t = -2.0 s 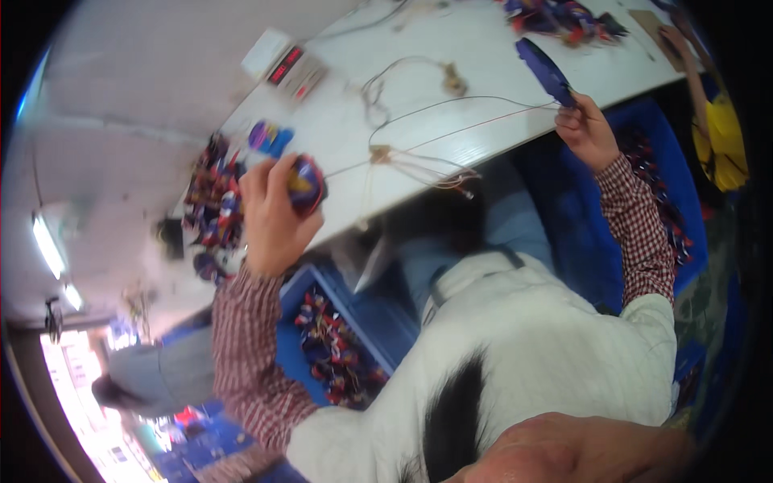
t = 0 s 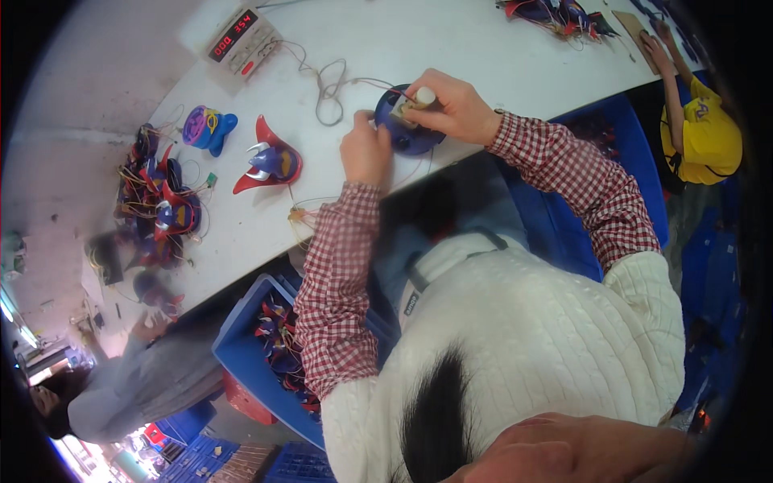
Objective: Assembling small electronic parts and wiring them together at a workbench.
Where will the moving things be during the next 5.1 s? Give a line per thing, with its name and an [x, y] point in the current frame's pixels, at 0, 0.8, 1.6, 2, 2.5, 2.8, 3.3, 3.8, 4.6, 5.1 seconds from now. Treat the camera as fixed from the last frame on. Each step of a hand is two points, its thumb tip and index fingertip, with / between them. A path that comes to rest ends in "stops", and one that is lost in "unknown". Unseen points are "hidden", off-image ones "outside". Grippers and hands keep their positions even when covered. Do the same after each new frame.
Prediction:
left hand: [381, 129]/[373, 119] [376, 134]/[367, 123] [301, 224]/[294, 206] [372, 259]/[362, 253] [361, 263]/[360, 248] [366, 264]/[362, 248] [332, 252]/[317, 246] [353, 270]/[352, 265] [345, 268]/[343, 263] [354, 249]/[357, 244]
right hand: [413, 111]/[410, 95] [412, 120]/[413, 102] [369, 249]/[363, 235] [372, 251]/[362, 242] [370, 257]/[359, 252] [372, 258]/[365, 255] [371, 245]/[365, 246] [302, 225]/[289, 212] [302, 206]/[300, 202] [313, 216]/[299, 208]

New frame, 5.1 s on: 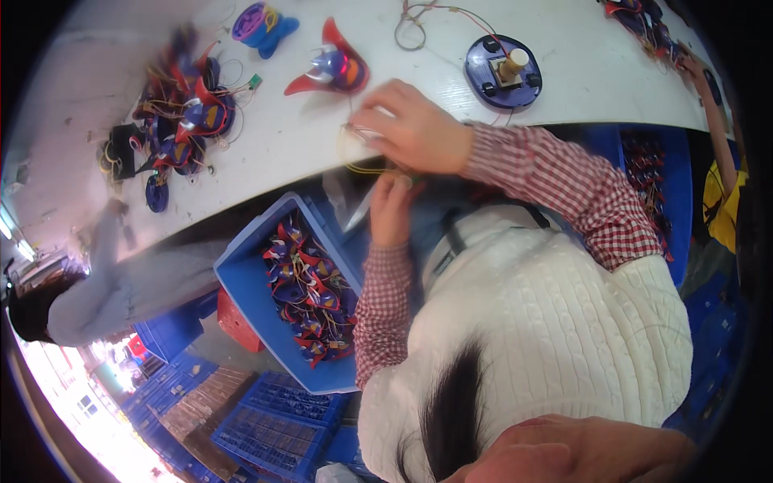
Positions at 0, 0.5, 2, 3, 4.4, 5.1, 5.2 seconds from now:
wooden test probe with lead: [511, 68] [511, 68] [511, 68] [511, 68] [496, 64] [530, 11] [525, 13]
left hand: [400, 183]/[403, 178] [381, 178]/[392, 179] [383, 178]/[393, 182] [387, 179]/[399, 186] [502, 106]/[451, 51] [499, 105]/[458, 54] [457, 113]/[414, 74]
right hand: [372, 134]/[361, 120] [431, 204]/[424, 188] [432, 185]/[423, 176] [421, 193]/[420, 188] [491, 76]/[489, 53] [519, 9]/[523, 2] [516, 4]/outside

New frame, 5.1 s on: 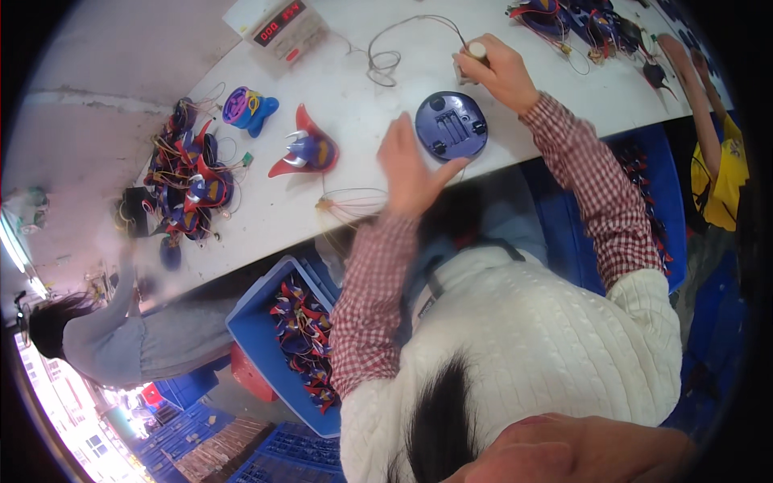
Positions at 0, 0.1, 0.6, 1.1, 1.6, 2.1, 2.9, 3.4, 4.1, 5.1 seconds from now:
purple toy head with red horns: [309, 150] [309, 150] [312, 144] [315, 138] [335, 137] [430, 119] [322, 181] [183, 263] [185, 237] [192, 213]
round blue toy base: [451, 127] [451, 127] [451, 127] [451, 127] [451, 127] [451, 127] [366, 173] [197, 262] [176, 248] [185, 227]
small circuit board with coloured wires: [325, 205] [325, 205] [325, 205] [329, 191] [397, 146] [462, 103] hidden hidden hidden hidden
left hand: [457, 159]/[414, 119] [419, 174]/[376, 146] [334, 154]/[309, 143] [329, 140]/[315, 148] [342, 141]/[333, 124] [444, 136]/[427, 116] [351, 188]/[336, 166] [186, 259]/[187, 259] [180, 250]/[183, 249] [196, 240]/[194, 235]
right hand: [462, 62]/[466, 54] [462, 56]/[466, 47] [384, 168]/[378, 159] [335, 196]/[333, 184] [398, 139]/[392, 134] [463, 86]/[462, 79] [381, 124]/[375, 107] [382, 178]/[374, 168] [367, 180]/[366, 172] [379, 177]/[375, 169]

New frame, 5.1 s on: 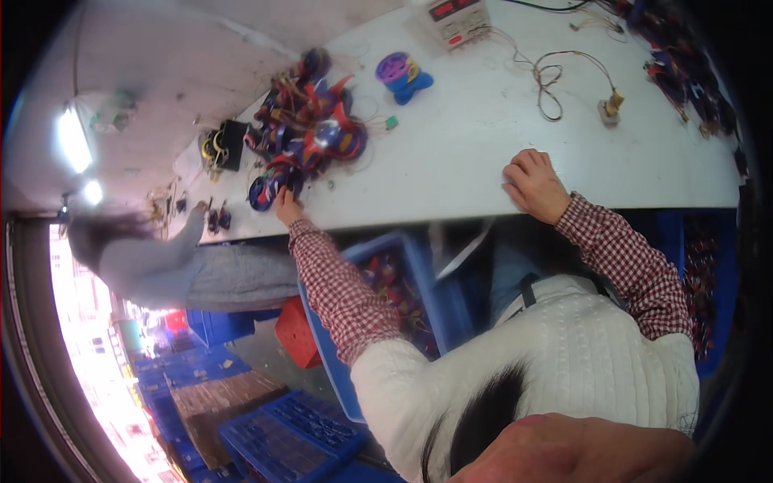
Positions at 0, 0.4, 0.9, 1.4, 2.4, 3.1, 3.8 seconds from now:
purple toy head with red horns: [285, 178] [280, 194] [280, 194] hidden hidden hidden hidden
round blue toy base: [273, 190] [267, 206] [267, 206] hidden hidden hidden hidden
wooden test probe with lead: [611, 109] [611, 109] [611, 109] [611, 109] [611, 109] [611, 109] [598, 126]
purple toy head with red horns: hidden hidden hidden [617, 70] [410, 177] [439, 135] [462, 156]
round blue toy base: hidden hidden hidden [631, 92] [639, 165] [580, 154] [580, 155]
small circuit board with coloured wires: hidden hidden hidden hidden [496, 202] [471, 189] [471, 189]
left hand: [275, 208]/[273, 202] [262, 224]/[266, 232] [665, 98]/[643, 68] [632, 61]/[595, 36] [419, 182]/[366, 162] [455, 141]/[416, 122] [557, 144]/[545, 132]
right hand: [502, 186]/[501, 177] [513, 183]/[517, 168] [660, 83]/[661, 78] [643, 102]/[644, 92] [662, 192]/[650, 175] [609, 159]/[613, 156] [595, 130]/[595, 116]

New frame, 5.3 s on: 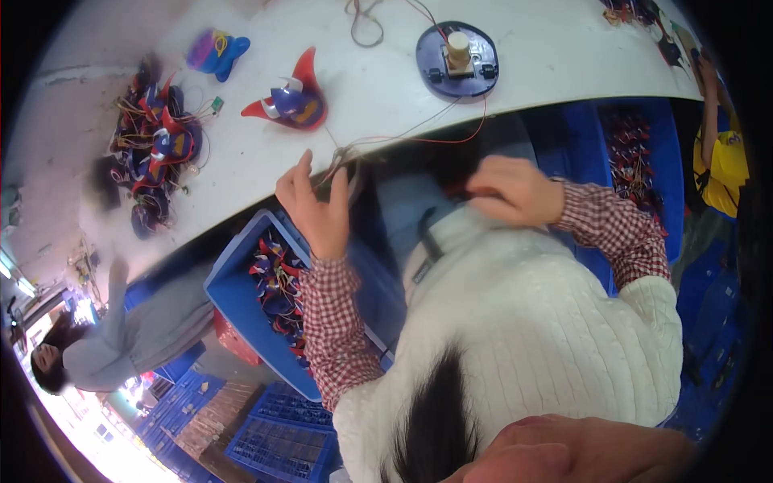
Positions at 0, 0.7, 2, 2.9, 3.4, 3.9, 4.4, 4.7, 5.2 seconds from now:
small circuit board with coloured wires: [341, 155] [338, 146] [351, 120] [361, 127] [358, 125] [359, 126] [360, 128] [357, 128] [353, 128]
left hand: [333, 165]/[319, 153] [313, 181]/[294, 166] [371, 175]/[396, 159] [341, 140]/[317, 127] [346, 131]/[340, 128] [391, 203]/[388, 195] [393, 199]/[395, 194] [400, 194]/[401, 189] [406, 189]/[400, 175]
right hand: [476, 190]/[467, 162] [380, 170]/[377, 167] [407, 185]/[398, 178] [412, 189]/[410, 185] [412, 187]/[409, 183] [411, 190]/[407, 186] [428, 186]/[419, 183] [426, 195]/[415, 185] [420, 187]/[416, 181]

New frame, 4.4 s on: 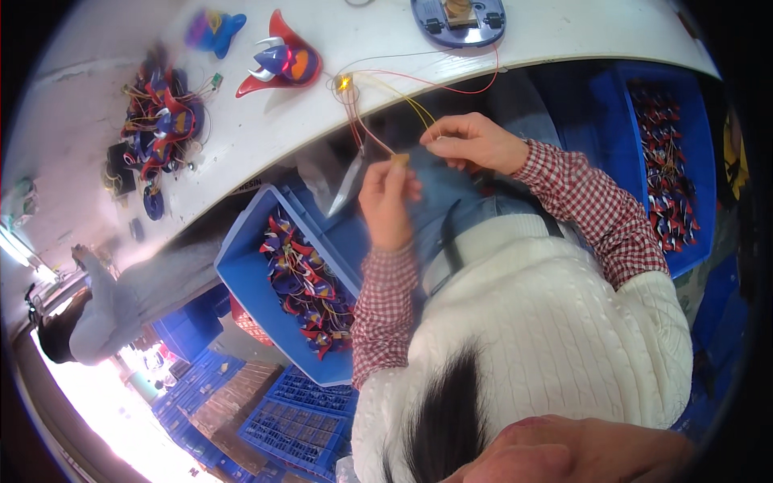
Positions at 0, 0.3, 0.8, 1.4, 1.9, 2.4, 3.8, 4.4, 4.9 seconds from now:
wooden test probe with lead: [459, 11] [459, 11] [459, 11] [459, 11] [459, 11] [459, 11] [459, 11] outside outside
round blue toy base: [459, 18] [459, 18] [459, 18] [459, 18] [459, 18] [459, 18] [452, 8] [460, 7] outside
small circuit board with coloured wires: [344, 83] [342, 85] [343, 88] [343, 88] [340, 88] [340, 89] [340, 108] stops
left hand: [398, 169]/[402, 164] [407, 164]/[409, 159] [414, 158]/[409, 144] [412, 153]/[411, 139] [411, 153]/[408, 143] [412, 150]/[411, 138] [473, 63]/outside [489, 55]/outside [313, 94]/[280, 103]
right hand: [437, 154]/[428, 151] [434, 164]/[422, 153] [429, 155]/[424, 149] [433, 150]/[430, 144] [431, 149]/[427, 144] [429, 144]/[425, 138] [496, 60]/[487, 28] outside outside

